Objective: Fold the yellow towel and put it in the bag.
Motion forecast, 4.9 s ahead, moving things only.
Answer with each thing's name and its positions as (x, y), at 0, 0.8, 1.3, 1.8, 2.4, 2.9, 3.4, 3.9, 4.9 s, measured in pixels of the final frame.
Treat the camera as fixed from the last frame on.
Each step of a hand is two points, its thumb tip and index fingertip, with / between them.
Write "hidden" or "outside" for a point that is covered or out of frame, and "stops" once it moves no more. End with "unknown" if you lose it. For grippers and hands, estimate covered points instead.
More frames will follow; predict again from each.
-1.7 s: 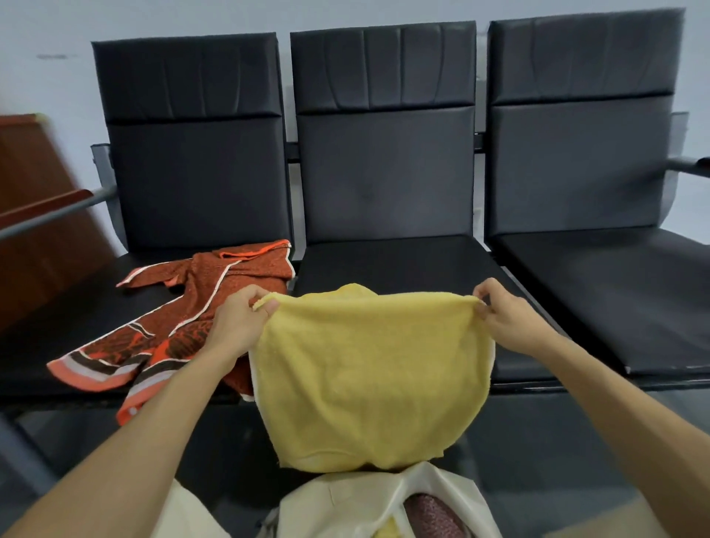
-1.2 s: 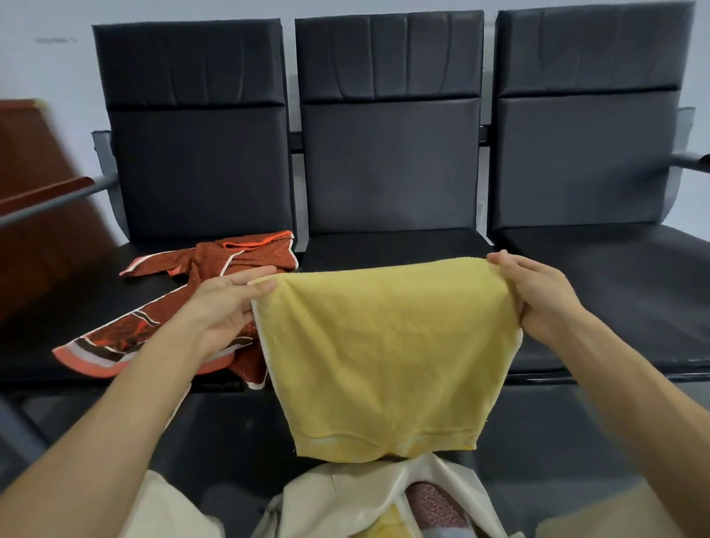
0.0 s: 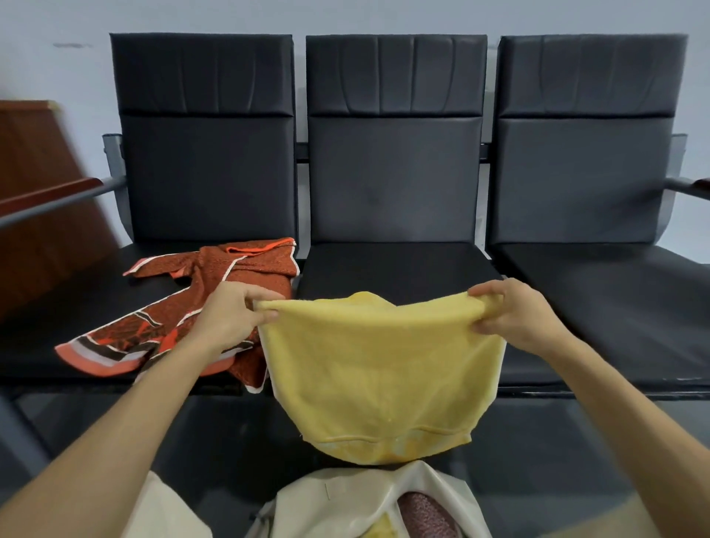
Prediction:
yellow towel: (383, 375) (395, 389) (393, 355) (397, 380) (400, 370) (391, 365) (377, 368) (386, 367) (394, 334)
left hand: (279, 313)/(286, 296) (302, 290)/(311, 296) (276, 271)/(279, 272) (278, 289)/(281, 287) (278, 297)/(276, 287) (280, 280)/(276, 270) (261, 275)/(268, 274) (281, 278)/(279, 264) (297, 277)/(307, 275)
right hand: (470, 324)/(467, 293) (469, 287)/(451, 292) (505, 266)/(498, 270) (505, 264)/(506, 265) (505, 267)/(506, 263) (501, 270)/(501, 263) (493, 279)/(496, 271) (504, 288)/(510, 281) (476, 271)/(460, 270)

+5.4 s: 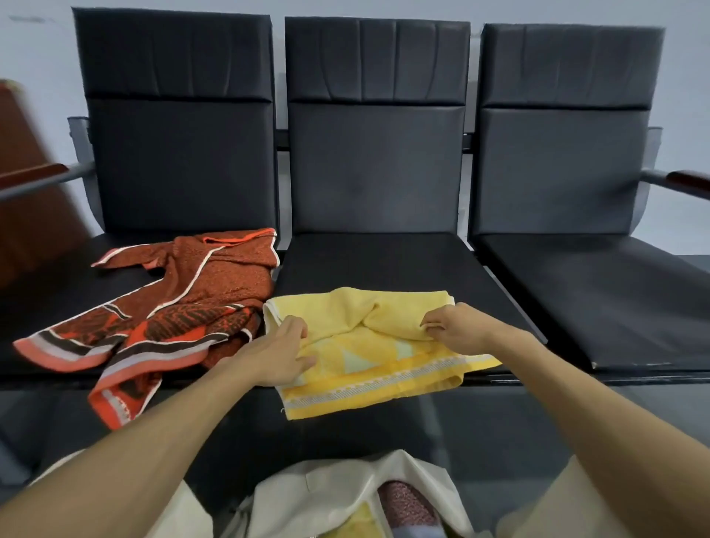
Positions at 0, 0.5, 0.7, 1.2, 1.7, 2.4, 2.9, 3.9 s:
yellow towel: (372, 346) (363, 324) (345, 322) (348, 326) (358, 321) (370, 337) (367, 341) (372, 346)
left hand: (316, 356)/(305, 338) (372, 318)/(379, 295) (410, 345)/(407, 308) (401, 299)/(389, 322) (348, 282)/(359, 290) (352, 279)/(363, 298) (352, 285)/(357, 308) (327, 326)/(340, 297)
right hand: (429, 323)/(420, 328) (416, 318)/(419, 297) (448, 367)/(443, 336) (449, 287)/(459, 285) (442, 330)/(449, 335) (450, 315)/(462, 312) (477, 289)/(471, 298) (409, 357)/(421, 346)

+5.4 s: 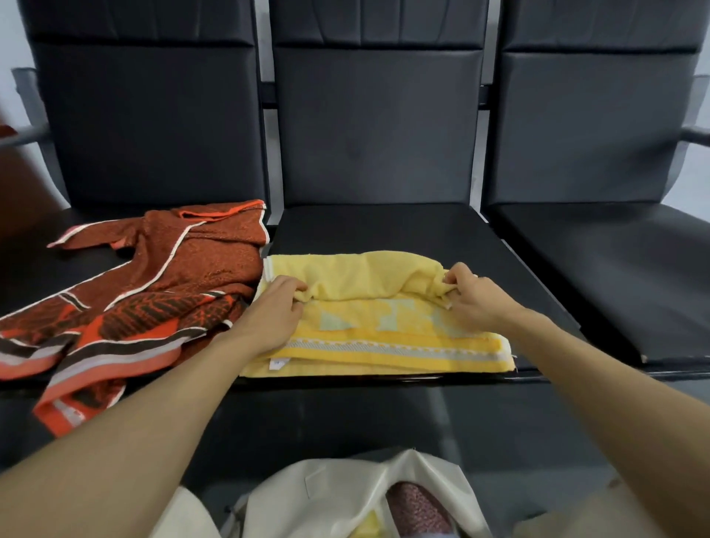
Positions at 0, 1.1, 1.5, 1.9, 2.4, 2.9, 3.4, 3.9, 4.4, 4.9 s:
yellow towel: (373, 316) (388, 319) (386, 335) (388, 334) (397, 297) (409, 302) (399, 306) (339, 328) (394, 317) (403, 321)
left hand: (300, 298)/(306, 282) (279, 244)/(291, 246) (272, 271)/(287, 270) (266, 346)/(286, 323) (296, 302)/(307, 295) (312, 307)/(308, 323) (302, 309)/(284, 309) (251, 252)/(252, 256) (399, 266)/(400, 269) (445, 309)/(457, 327)
right hand: (451, 292)/(448, 288) (524, 244)/(511, 243) (523, 283)/(499, 287) (495, 359)/(490, 344) (520, 285)/(499, 276) (528, 322)/(526, 310) (492, 325)/(508, 318) (424, 318)/(433, 320) (449, 312)/(442, 318) (453, 291)/(443, 318)

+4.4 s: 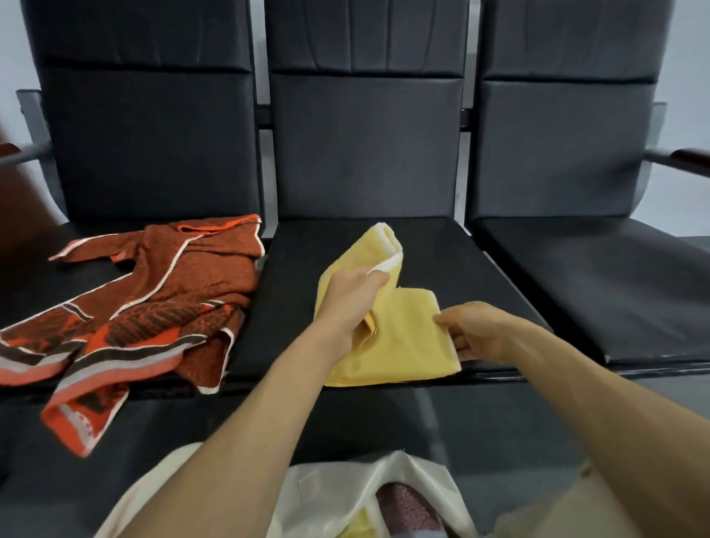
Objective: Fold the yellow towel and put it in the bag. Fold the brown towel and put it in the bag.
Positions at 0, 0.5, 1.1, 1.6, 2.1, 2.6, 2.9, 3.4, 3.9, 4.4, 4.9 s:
yellow towel: (383, 322) (383, 325) (344, 322) (378, 372) outside outside outside outside outside (390, 528) (390, 528)
white zippered bag: (366, 499) (366, 499) (366, 499) (366, 499) (366, 499) (366, 499) outside outside outside (353, 505) (353, 505)
left hand: (387, 276)/(389, 279) (430, 315)/(441, 332) (300, 332)/(312, 339) (340, 357)/(333, 350) (368, 525)/(367, 497) (304, 515)/(335, 503) (336, 532)/(337, 503) (330, 449)/(333, 453) (350, 456)/(349, 446) (271, 364)/(280, 365) (120, 352)/(124, 322)
right hand: (435, 319)/(429, 325) (438, 299)/(429, 324) (362, 275)/(367, 283) (421, 339)/(416, 339) (445, 496)/(438, 495) (374, 525)/(392, 482) outside/(390, 485) outside/(361, 498) (375, 529)/outside (354, 368)/(349, 375) (196, 326)/(196, 318)

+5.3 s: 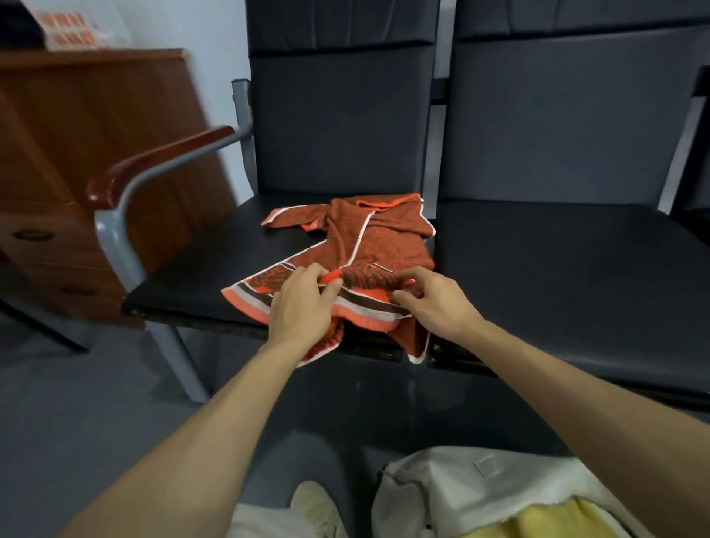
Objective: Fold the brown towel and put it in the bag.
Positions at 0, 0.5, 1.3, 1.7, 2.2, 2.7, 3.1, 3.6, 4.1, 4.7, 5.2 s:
brown patterned towel: (366, 266) (411, 264) (570, 274) (595, 309) (555, 345) (537, 343) (550, 348) (616, 364) (655, 380) (645, 394) (599, 369)
left hand: (338, 274)/(333, 282) (400, 269)/(419, 269) (553, 254)/(556, 259) (602, 303)/(608, 296) (565, 325)/(567, 329) (525, 312)/(505, 304) (496, 325)/(489, 302) (520, 281)/(538, 274) (579, 322)/(575, 304) (504, 302)/(490, 306) (495, 260)/(518, 260)
right hand: (394, 289)/(394, 277) (424, 241)/(415, 242) (671, 241)/(658, 239) outside/(708, 328) (662, 330)/(667, 336) (614, 321)/(613, 316) (627, 319)/(622, 322) outside outside outside outside

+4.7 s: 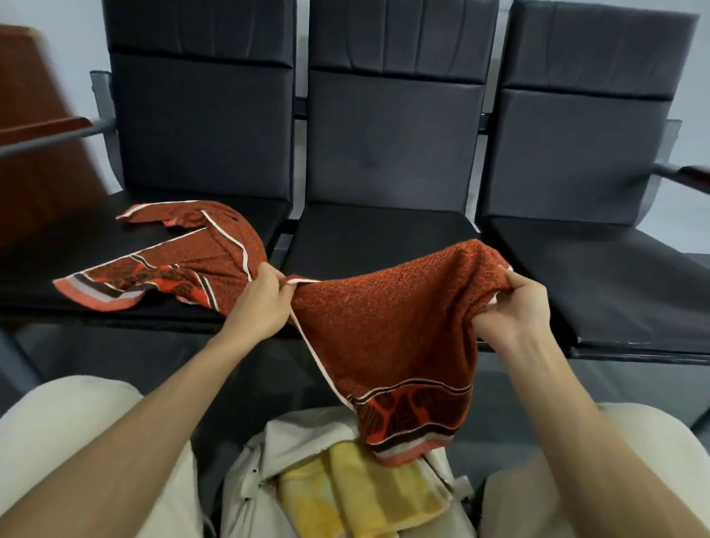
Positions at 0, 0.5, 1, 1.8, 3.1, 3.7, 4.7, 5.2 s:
brown patterned towel: (394, 338) (365, 323) (371, 341) (367, 328) (359, 291) (370, 368) (381, 328) (383, 335)
left hand: (293, 277)/(286, 281) (271, 243)/(284, 242) (279, 281)/(271, 240) (252, 261)/(268, 263) (228, 204)/(233, 202) (279, 265)/(280, 269) (267, 231)/(264, 232) (270, 248)/(272, 249)
right hand: (489, 270)/(483, 255) (491, 274)/(476, 259) (472, 270)/(460, 266) (511, 265)/(511, 258) (509, 227)/(499, 229) (495, 249)/(489, 269) (515, 252)/(504, 255) (506, 257)/(504, 255)

